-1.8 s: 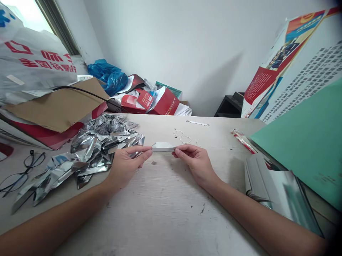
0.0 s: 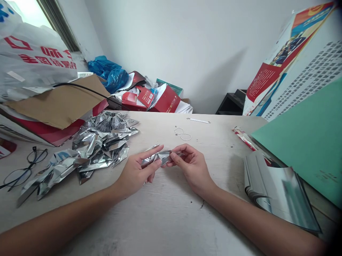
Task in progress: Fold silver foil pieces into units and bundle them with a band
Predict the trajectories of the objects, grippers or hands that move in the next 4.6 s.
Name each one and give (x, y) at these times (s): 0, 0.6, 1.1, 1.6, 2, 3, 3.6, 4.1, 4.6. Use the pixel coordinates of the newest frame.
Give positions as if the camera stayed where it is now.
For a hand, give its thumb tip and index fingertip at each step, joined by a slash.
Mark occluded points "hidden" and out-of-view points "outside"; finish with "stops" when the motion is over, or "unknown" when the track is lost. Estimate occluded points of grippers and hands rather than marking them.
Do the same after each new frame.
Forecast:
bundle of folded silver foil units: (150, 153) (156, 160) (157, 159) (158, 161) (155, 158) (162, 163) hidden hidden hidden
left hand: (161, 161)/(161, 145) (156, 173)/(169, 178) (154, 175)/(168, 181) (156, 179)/(170, 186) (157, 171)/(167, 175) (165, 185)/(169, 197) (122, 135)/(117, 133) (128, 136)/(121, 128) unknown
right hand: (170, 153)/(172, 153) (168, 157)/(168, 154) (170, 158)/(168, 157) (168, 162)/(163, 160) (169, 161)/(167, 145) (155, 192)/(152, 160) (162, 172)/(165, 146) (163, 170)/(159, 153) (163, 170)/(157, 159)

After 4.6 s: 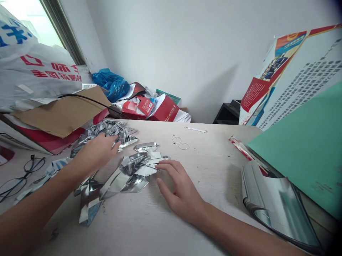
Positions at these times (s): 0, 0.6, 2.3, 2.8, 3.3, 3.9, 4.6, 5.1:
bundle of folded silver foil units: hidden hidden hidden hidden (139, 179) (135, 175) (131, 172) (132, 161)
silver foil piece: hidden hidden (162, 177) (166, 169) (168, 168) (162, 170) (159, 168) (161, 164)
right hand: (160, 180)/(155, 168) (160, 180)/(155, 170) (167, 164)/(164, 162) (171, 159)/(171, 159) (178, 159)/(177, 159) (175, 166)/(172, 166) (171, 169)/(173, 170) (176, 165)/(178, 170)

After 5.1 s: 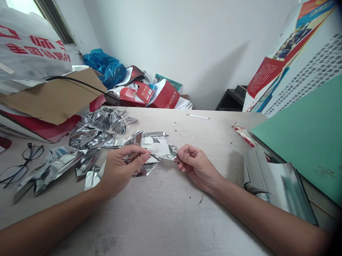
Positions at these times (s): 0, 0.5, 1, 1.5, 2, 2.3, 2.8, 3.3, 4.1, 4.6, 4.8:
bundle of folded silver foil units: (131, 148) (132, 147) (132, 149) (144, 156) (156, 162) (158, 164) (144, 148) (144, 148) (156, 172) (136, 145) (134, 144)
silver foil piece: (162, 151) (159, 149) (161, 149) (162, 158) (166, 162) hidden hidden hidden hidden hidden hidden
silver foil piece: hidden hidden hidden hidden (141, 159) (141, 159) (152, 163) (155, 171) (161, 188) (164, 151) (164, 150)
left hand: (148, 155)/(149, 153) (146, 149)/(146, 149) (147, 150)/(146, 146) (158, 166)/(158, 149) (157, 178)/(175, 177) (156, 184)/(167, 198) (145, 168)/(156, 163) (143, 158)/(150, 156) (153, 189)/(161, 201) (151, 157)/(153, 152) (152, 156)/(152, 154)
right hand: (178, 151)/(179, 156) (174, 155)/(171, 152) (174, 153)/(173, 147) (172, 157)/(171, 152) (166, 169)/(172, 157) (169, 167)/(173, 158) (169, 167)/(165, 163) (167, 170)/(160, 159) (171, 166)/(164, 158) (175, 153)/(175, 153) (177, 152)/(176, 152)

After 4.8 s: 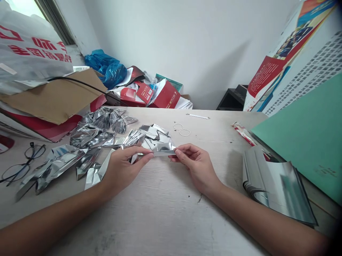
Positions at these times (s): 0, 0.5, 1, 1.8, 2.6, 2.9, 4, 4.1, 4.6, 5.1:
bundle of folded silver foil units: (134, 143) (140, 148) (153, 161) (142, 146) (136, 150) (132, 150) (140, 149) (141, 149) (142, 153) (154, 161)
silver foil piece: (163, 149) (165, 152) (165, 162) hidden hidden hidden hidden hidden hidden hidden
silver foil piece: hidden hidden (145, 146) (153, 150) (160, 160) (162, 145) (163, 151) (164, 152) (163, 153) (164, 164)
left hand: (151, 155)/(151, 154) (154, 161)/(156, 160) (157, 177)/(165, 182) (140, 155)/(150, 149) (149, 158)/(153, 153) (145, 156)/(148, 140) (153, 159)/(155, 147) (153, 161)/(158, 148) (156, 162)/(154, 147) (154, 174)/(165, 180)
right hand: (176, 151)/(175, 151) (173, 153)/(174, 145) (168, 163)/(168, 157) (173, 158)/(169, 151) (176, 160)/(172, 151) (175, 151)/(172, 147) (175, 150)/(174, 148) (175, 151)/(173, 149) (176, 152)/(175, 151) (167, 162)/(166, 160)

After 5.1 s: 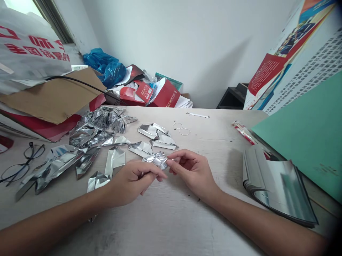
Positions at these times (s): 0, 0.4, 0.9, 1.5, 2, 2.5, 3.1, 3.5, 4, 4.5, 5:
bundle of folded silver foil units: (153, 161) (156, 165) (153, 156) (136, 147) (137, 146) (134, 146) (136, 149) (148, 158) (156, 165) (142, 145) (146, 153)
silver foil piece: (165, 144) (165, 144) (164, 144) (162, 144) (160, 152) (159, 147) (161, 149) (157, 163) (162, 167) hidden hidden
silver foil piece: (141, 149) (141, 149) (141, 149) (141, 149) (141, 149) (141, 149) (141, 149) (141, 149) (141, 149) (145, 154) (159, 161)
left hand: (154, 173)/(165, 180) (152, 183)/(166, 192) (152, 172)/(165, 176) (147, 152)/(147, 140) (153, 154)/(151, 149) (150, 151)/(149, 150) (151, 152)/(147, 140) (158, 170)/(159, 149) (154, 184)/(170, 196) (134, 156)/(140, 157) (154, 165)/(157, 159)
right hand: (167, 162)/(165, 159) (167, 168)/(164, 165) (172, 157)/(171, 144) (181, 156)/(170, 147) (180, 159)/(167, 152) (173, 151)/(171, 149) (173, 152)/(172, 145) (168, 161)/(165, 155) (165, 168)/(171, 163) (169, 157)/(167, 156) (165, 165)/(161, 165)

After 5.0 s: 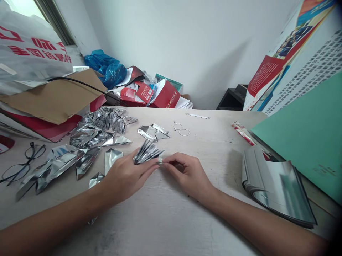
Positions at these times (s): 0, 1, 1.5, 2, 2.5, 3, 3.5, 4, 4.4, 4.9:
bundle of folded silver foil units: (146, 153) (129, 145) (139, 147) (147, 152) (152, 157) (156, 164) (155, 167) (153, 164) (147, 112) (152, 114)
silver foil piece: (159, 161) (158, 147) (162, 152) (158, 160) (158, 166) (165, 162) hidden hidden hidden hidden
left hand: (154, 166)/(157, 159) (146, 149)/(147, 152) (152, 156)/(154, 144) (156, 168)/(160, 148) (150, 169)/(165, 152) (149, 183)/(163, 196) (146, 185)/(163, 191) (149, 183)/(147, 198) (155, 129)/(156, 124) (156, 130)/(154, 131)
right hand: (164, 165)/(160, 165) (172, 153)/(170, 150) (174, 151)/(173, 149) (172, 155)/(170, 153) (169, 159)/(170, 158) (168, 165)/(168, 153) (167, 171)/(157, 153) (162, 184)/(157, 150) (180, 150)/(175, 141) (178, 150)/(172, 146)

